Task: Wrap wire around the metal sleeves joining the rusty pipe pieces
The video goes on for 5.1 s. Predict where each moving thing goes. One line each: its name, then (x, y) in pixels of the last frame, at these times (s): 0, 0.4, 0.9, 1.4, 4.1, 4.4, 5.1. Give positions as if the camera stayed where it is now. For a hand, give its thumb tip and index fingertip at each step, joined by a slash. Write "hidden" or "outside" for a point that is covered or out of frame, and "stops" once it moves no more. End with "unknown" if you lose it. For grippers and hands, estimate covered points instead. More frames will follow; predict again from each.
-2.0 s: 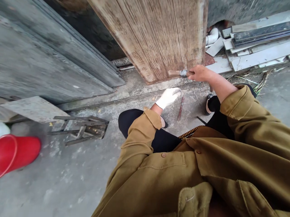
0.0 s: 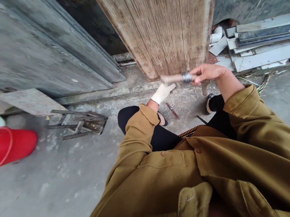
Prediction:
bent pipe wrapped with wire: (188, 78) (188, 80) (189, 65) (192, 81) hidden (187, 88) (191, 96)
short rusty metal piece: (172, 110) (183, 111) (171, 112) (185, 110) (181, 103) (177, 104) (175, 104)
left hand: (178, 84)/(178, 88) (181, 89)/(179, 93) (177, 81)/(176, 87) (180, 91)/(179, 94) (178, 88)/(177, 92) (176, 85)/(175, 88) (175, 89)/(175, 91)
right hand: (196, 86)/(194, 84) (191, 85)/(192, 82) (194, 74)/(194, 74) (197, 84)/(196, 82) unknown

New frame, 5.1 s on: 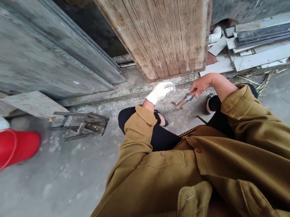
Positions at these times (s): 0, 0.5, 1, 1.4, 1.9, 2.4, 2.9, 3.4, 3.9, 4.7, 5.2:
bent pipe wrapped with wire: (190, 96) (187, 67) (188, 91) (187, 72) (190, 81) (192, 90) (184, 74) (188, 91) (184, 66) (185, 64) (193, 90)
short rusty metal piece: (174, 104) (177, 105) (175, 106) (184, 106) (172, 102) (184, 104) (173, 104) (178, 105) (180, 100) (177, 104) (179, 105)
left hand: (174, 89)/(174, 91) (180, 92)/(179, 95) (178, 90)/(176, 91) (182, 93)/(181, 95) (178, 89)/(177, 92) (178, 91)/(178, 93) (178, 91)/(178, 94) (174, 88)/(174, 91) (182, 93)/(181, 96) (182, 92)/(180, 96) (177, 92)/(177, 94)
right hand: (196, 97)/(196, 95) (185, 76)/(188, 75) (192, 96)/(193, 93) (187, 80)/(191, 78) unknown

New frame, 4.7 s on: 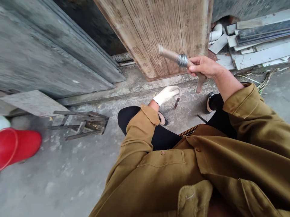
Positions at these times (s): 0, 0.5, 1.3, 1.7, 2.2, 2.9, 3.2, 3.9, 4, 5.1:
bent pipe wrapped with wire: (185, 62) (193, 88) (191, 90) (185, 77) (191, 95) (189, 64) (188, 88) (193, 91) (190, 94) (187, 74)
short rusty metal piece: (177, 102) (179, 104) (172, 101) (172, 96) (174, 99) (178, 105) (177, 102) (176, 103) (173, 100) (181, 104)
left hand: (182, 90)/(180, 94) (177, 91)/(177, 93) (177, 87)/(175, 90) (178, 86)/(177, 90) (178, 93)/(177, 95) (182, 92)/(182, 95) (178, 89)/(177, 91) (177, 91)/(178, 93) (176, 88)/(176, 91) (176, 85)/(178, 89)
right hand: (186, 69)/(192, 71) (197, 91)/(198, 88) (197, 93)/(196, 92) (189, 84)/(189, 82) (197, 98)/(198, 95) (188, 71)/(192, 71) (195, 93)/(195, 89) (198, 93)/(198, 92) (196, 98)/(196, 95) (191, 82)/(194, 80)

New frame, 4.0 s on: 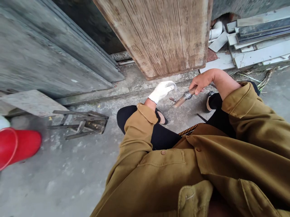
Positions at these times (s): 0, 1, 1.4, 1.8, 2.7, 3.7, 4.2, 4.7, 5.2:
bent pipe wrapped with wire: (190, 93) (186, 74) (185, 68) (181, 70) stops
short rusty metal piece: (173, 99) (180, 104) (179, 102) (180, 104) hidden hidden (177, 91) (176, 94) (180, 100)
left hand: (175, 88)/(175, 90) (175, 84)/(177, 88) (175, 84)/(176, 81) (182, 85)/(181, 80) (174, 81)/(174, 81) (172, 80)/(171, 73) (172, 81)/(174, 75) (171, 79)/(172, 80) (170, 77)/(170, 78)
right hand: (196, 98)/(196, 95) (191, 81)/(193, 80) (187, 75)/(192, 73) (173, 79)/(178, 74) (175, 75)/(179, 72) (172, 75)/(178, 71) stops

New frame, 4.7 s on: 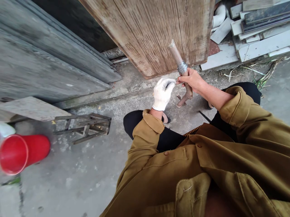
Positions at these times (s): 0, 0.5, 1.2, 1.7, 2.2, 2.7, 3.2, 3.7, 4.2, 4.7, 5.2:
bent pipe wrapped with wire: (184, 71) (183, 72) (181, 73) (179, 77) (181, 73) (178, 84) (185, 76) (197, 57) (193, 100) (185, 74) (187, 66)
short rusty metal piece: (179, 98) (183, 104) (182, 100) (182, 101) (182, 101) (181, 101) (181, 100) (177, 104) (181, 104) (181, 105) (182, 102)
right hand: (174, 79)/(180, 73) (173, 79)/(180, 74) (173, 80)/(178, 74) (173, 84)/(178, 77) (178, 79)/(179, 74) (181, 87)/(177, 83) (180, 83)/(183, 77) (188, 64)/(193, 61) (201, 101)/(197, 100) (187, 80)/(188, 80) (185, 76)/(192, 77)

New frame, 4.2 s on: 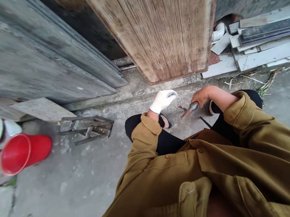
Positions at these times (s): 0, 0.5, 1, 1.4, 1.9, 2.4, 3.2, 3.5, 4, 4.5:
bent pipe wrapped with wire: (194, 105) (187, 80) (188, 73) (195, 96) (192, 67) (193, 107) (194, 107) (192, 70) (192, 102) (192, 65)
short rusty metal piece: (183, 108) (182, 109) (183, 106) (180, 110) (182, 108) (177, 109) (179, 112) (175, 105) (182, 116) (182, 104)
left hand: (174, 97)/(177, 97) (182, 99)/(184, 101) (181, 94)/(181, 97) (183, 103)/(183, 104) (183, 98)/(182, 101) (182, 101)/(180, 102) (181, 100)/(179, 101) (183, 97)/(181, 100) (182, 101)/(181, 102) (185, 96)/(185, 99)
right hand: (202, 106)/(198, 105) (188, 85)/(189, 86) (186, 82)/(192, 83) (199, 99)/(199, 96) (190, 74)/(193, 77) (198, 111)/(201, 107) (199, 109)/(200, 108) (189, 77)/(192, 79) (196, 107)/(197, 104) (186, 70)/(193, 76)

